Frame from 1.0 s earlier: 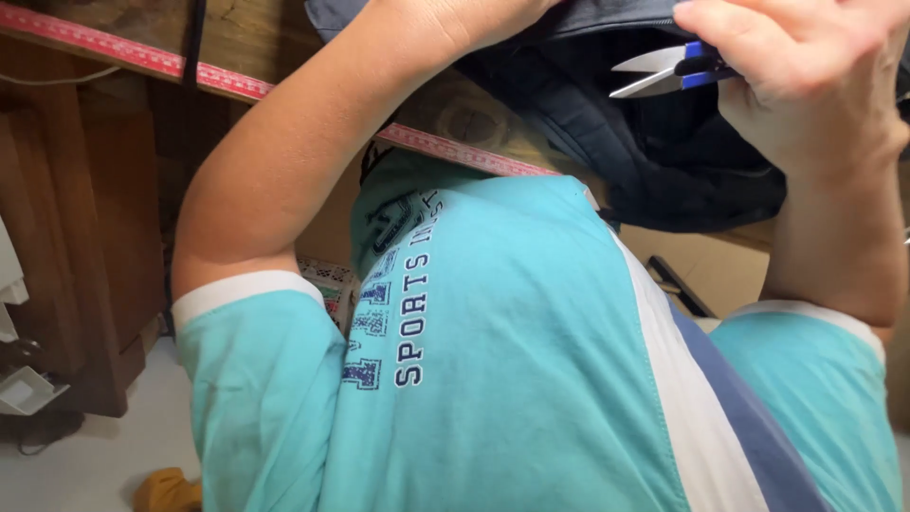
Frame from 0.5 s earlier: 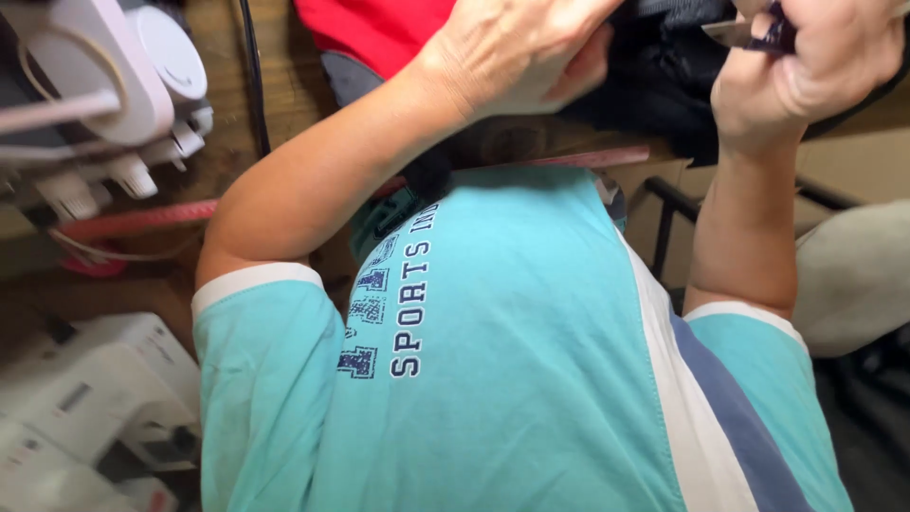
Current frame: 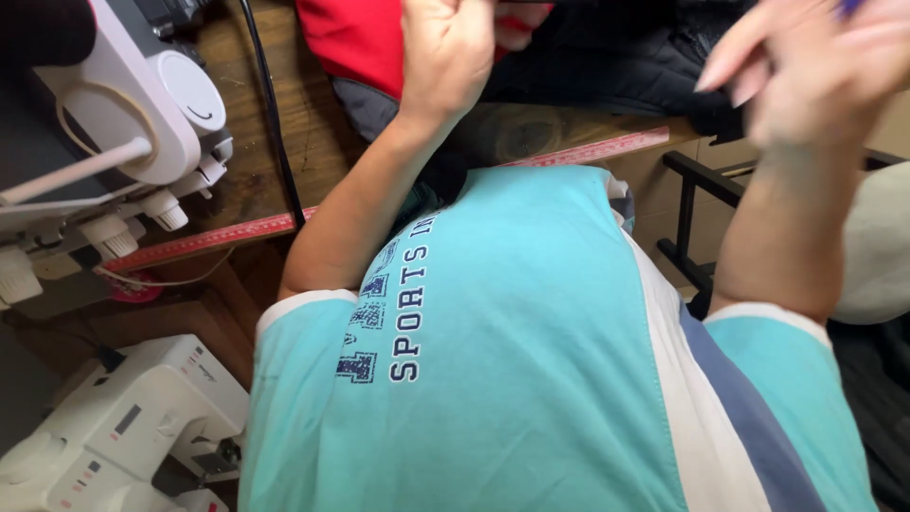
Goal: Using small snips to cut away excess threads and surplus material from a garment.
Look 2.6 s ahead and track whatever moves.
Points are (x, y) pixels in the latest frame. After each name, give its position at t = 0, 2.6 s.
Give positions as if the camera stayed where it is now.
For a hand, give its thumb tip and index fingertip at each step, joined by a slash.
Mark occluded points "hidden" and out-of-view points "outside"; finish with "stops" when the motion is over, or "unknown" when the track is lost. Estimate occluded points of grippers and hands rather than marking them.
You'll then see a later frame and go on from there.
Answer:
blue-handled thread snips: (849, 7) (567, 68)
right hand: outside (574, 60)/(579, 39)

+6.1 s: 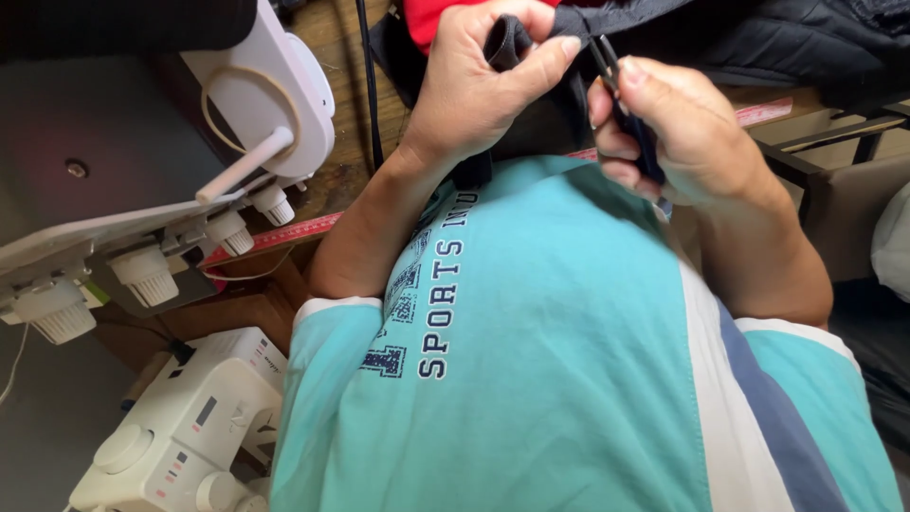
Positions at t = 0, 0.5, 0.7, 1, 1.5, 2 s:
blue-handled thread snips: (621, 97) (604, 69) (601, 68) (630, 117) (677, 86) (718, 59)
red, gray and black jacket: (640, 28) (640, 38) (636, 41) (634, 47) (601, 43) (607, 43)
left hand: (573, 42)/(548, 60) (582, 55)/(555, 73) (585, 64)/(564, 78) (577, 62)/(564, 82) (598, 62)/(560, 89) (568, 98)/(587, 91)
right hand: (620, 63)/(598, 119) (607, 69)/(622, 122) (605, 70)/(622, 127) (619, 87)/(620, 138) unknown

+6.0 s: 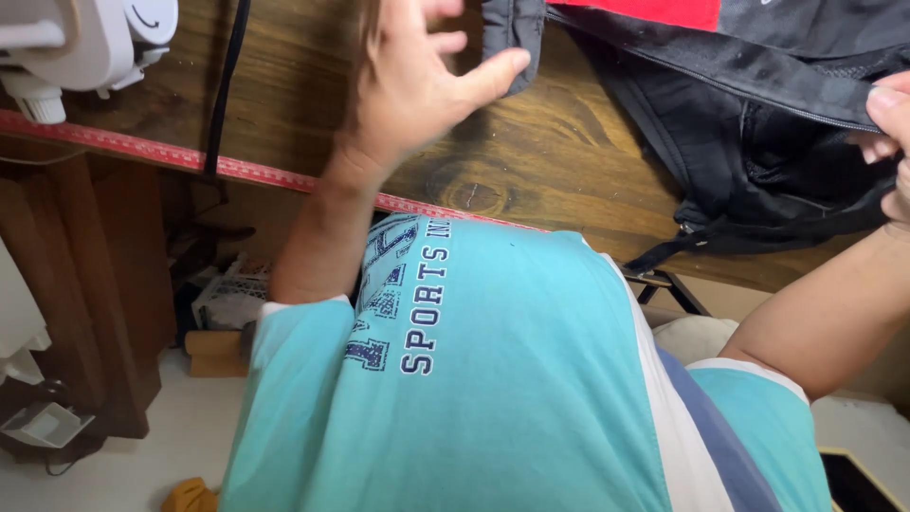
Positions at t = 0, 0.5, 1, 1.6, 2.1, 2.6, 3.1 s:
red, gray and black jacket: (725, 92) (728, 81) (789, 119) (812, 91) (824, 97) (811, 108) (801, 137)
left hand: (519, 60)/(457, 2) (515, 19)/(545, 22) (535, 24)/(540, 14) (556, 2)/outside outside/(549, 1) (567, 0)/outside (589, 16)/(599, 21)
right hand: (881, 92)/(868, 108) (898, 80)/(894, 83) (626, 29)/(643, 28) outside outside outside/(616, 13) unknown

